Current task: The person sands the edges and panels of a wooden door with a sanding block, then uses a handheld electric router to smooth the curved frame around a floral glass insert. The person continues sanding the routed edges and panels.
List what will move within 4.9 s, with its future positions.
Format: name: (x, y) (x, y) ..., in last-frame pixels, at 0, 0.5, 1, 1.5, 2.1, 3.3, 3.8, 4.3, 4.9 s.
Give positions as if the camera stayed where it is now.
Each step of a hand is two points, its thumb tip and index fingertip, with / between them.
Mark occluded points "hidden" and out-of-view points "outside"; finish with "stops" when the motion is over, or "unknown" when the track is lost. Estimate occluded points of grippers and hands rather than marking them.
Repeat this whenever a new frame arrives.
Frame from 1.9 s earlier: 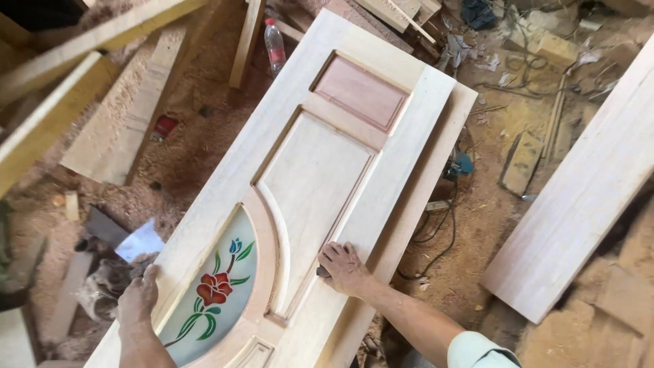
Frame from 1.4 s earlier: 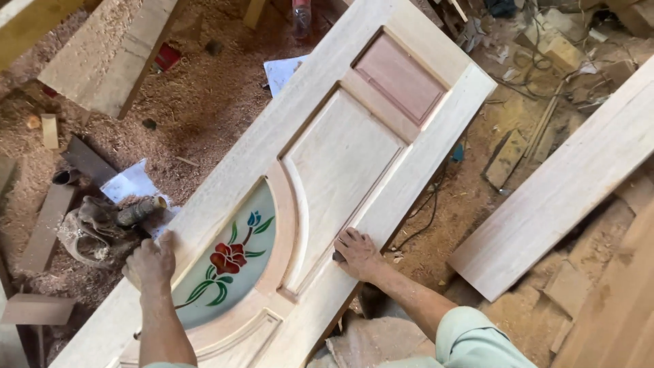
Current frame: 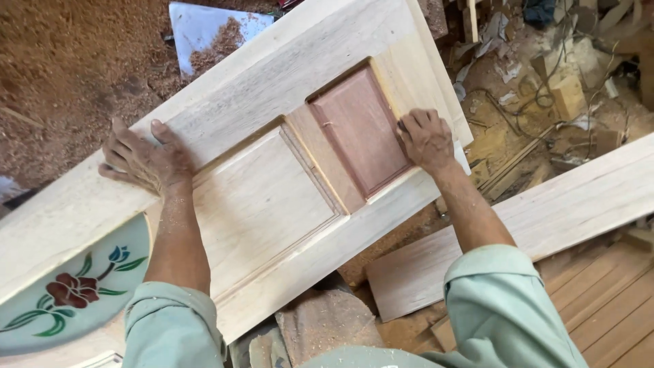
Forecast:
small dark sanding block: (403, 133) (373, 81) (424, 149) (372, 204) (373, 191) (343, 156) (316, 109) (354, 68) (279, 112)
left hand: (154, 124)/(117, 120) (153, 119)/(120, 118) (151, 123)/(115, 120) (152, 123)/(118, 120) (152, 124)/(118, 122) (149, 118)/(121, 116) (154, 117)/(124, 112) (158, 116)/(131, 112) (149, 108)/(128, 111)
right hand: (401, 128)/(406, 124) (373, 85)/(373, 72) (424, 159)/(407, 151) (373, 207)/(371, 204) (370, 194)/(370, 187) (335, 153)/(339, 142) (310, 116)/(320, 104) (346, 63)/(362, 63) (278, 113)/(282, 102)

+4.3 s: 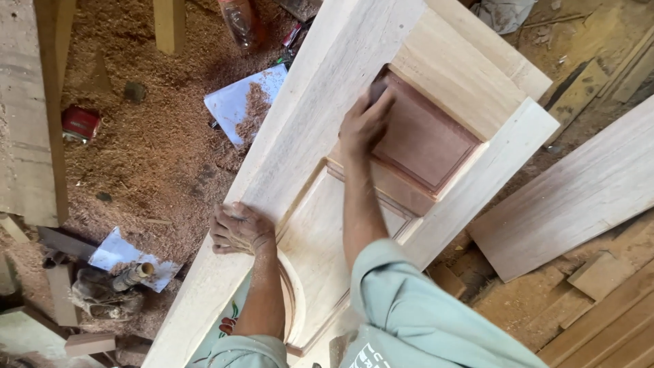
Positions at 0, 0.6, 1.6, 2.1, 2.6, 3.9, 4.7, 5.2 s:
small dark sanding block: (376, 93) (321, 174) (392, 256) (336, 322) outside (281, 360) (283, 354) (280, 346)
right hand: (366, 93)/(383, 84) (321, 176)/(321, 162) (392, 261)/(392, 256) (343, 329)/(334, 323) outside (282, 364)/(283, 362) (280, 359)/(283, 354) (281, 351)/(282, 349)

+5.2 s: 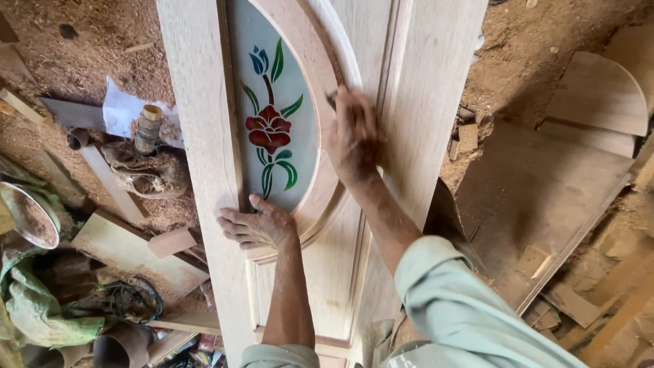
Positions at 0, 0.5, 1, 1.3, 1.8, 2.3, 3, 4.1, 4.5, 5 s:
small dark sanding block: (332, 100) (337, 132) (327, 99) (332, 116) (380, 75) (341, 137) (343, 128) (322, 67) (308, 38) (319, 22)
right hand: (341, 114)/(336, 100) (346, 130)/(339, 114) (335, 99)/(333, 88) (341, 111)/(332, 105) (374, 81)/(373, 66) (350, 146)/(343, 138) (348, 135)/(342, 125) (335, 82)/(329, 58) (325, 51)/(314, 31) (328, 44)/(325, 27)

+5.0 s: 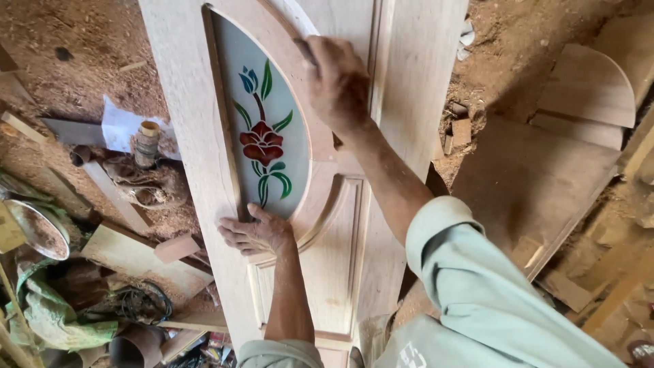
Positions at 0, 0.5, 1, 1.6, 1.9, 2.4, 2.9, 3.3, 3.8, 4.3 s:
small dark sanding block: (305, 51) (323, 147) (323, 149) outside outside (140, 7) outside outside outside outside
left hand: (251, 208)/(223, 221) (251, 207)/(222, 223) (251, 207)/(222, 224) (241, 207)/(215, 223) (239, 204)/(215, 220) (247, 202)/(216, 217) (237, 194)/(211, 215) outside outside outside
right hand: (314, 71)/(310, 56) (337, 155)/(330, 146) (334, 149)/(337, 132) outside (240, 11)/outside (183, 32)/(179, 40) outside outside outside outside

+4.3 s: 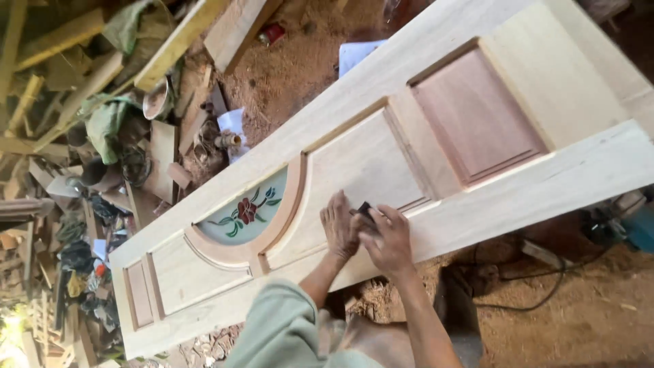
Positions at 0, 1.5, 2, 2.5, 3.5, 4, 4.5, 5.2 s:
small dark sanding block: (365, 215) (367, 227) (382, 232) (319, 259) (218, 302) stops
blue electric router: (623, 220) hidden (569, 283) (421, 330) (171, 312) (147, 306) (167, 277) (169, 258)
left hand: (361, 216)/(345, 190) (388, 207)/(382, 198) (379, 222)/(377, 206) (228, 277)/(211, 266) (235, 259)/(238, 254) (200, 280)/(198, 277) (214, 269)/(211, 270) (210, 253)/(208, 253)

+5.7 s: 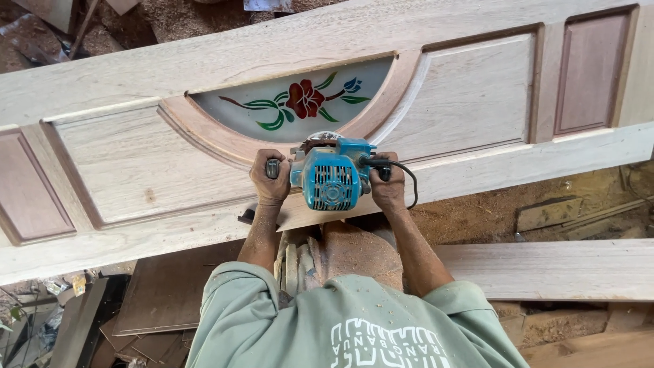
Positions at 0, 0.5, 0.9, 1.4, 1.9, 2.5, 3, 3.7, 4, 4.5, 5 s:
blue electric router: (330, 176) (325, 178) (335, 173) (376, 150) (399, 128) (420, 95) (441, 63) (449, 44) (449, 38) (481, 37) outside
left hand: (285, 159)/(282, 159) (281, 159)/(278, 158) (292, 155)/(287, 157) (331, 132)/(327, 134) (355, 110)/(350, 111) (374, 79)/(370, 79) (398, 44)/(394, 46) (405, 25)/(402, 27) (403, 21)/(402, 23) (427, 30)/(425, 32) (501, 5)/(490, 1)
right hand: (374, 170)/(375, 159) (369, 169)/(372, 159) (378, 164)/(382, 154) (418, 139)/(422, 132) (443, 119)/(448, 111) (465, 87)/(472, 82) (485, 57)/(492, 56) (497, 38)/(502, 34) (499, 33)/(505, 29) (517, 25)/(523, 18) (625, 9)/outside

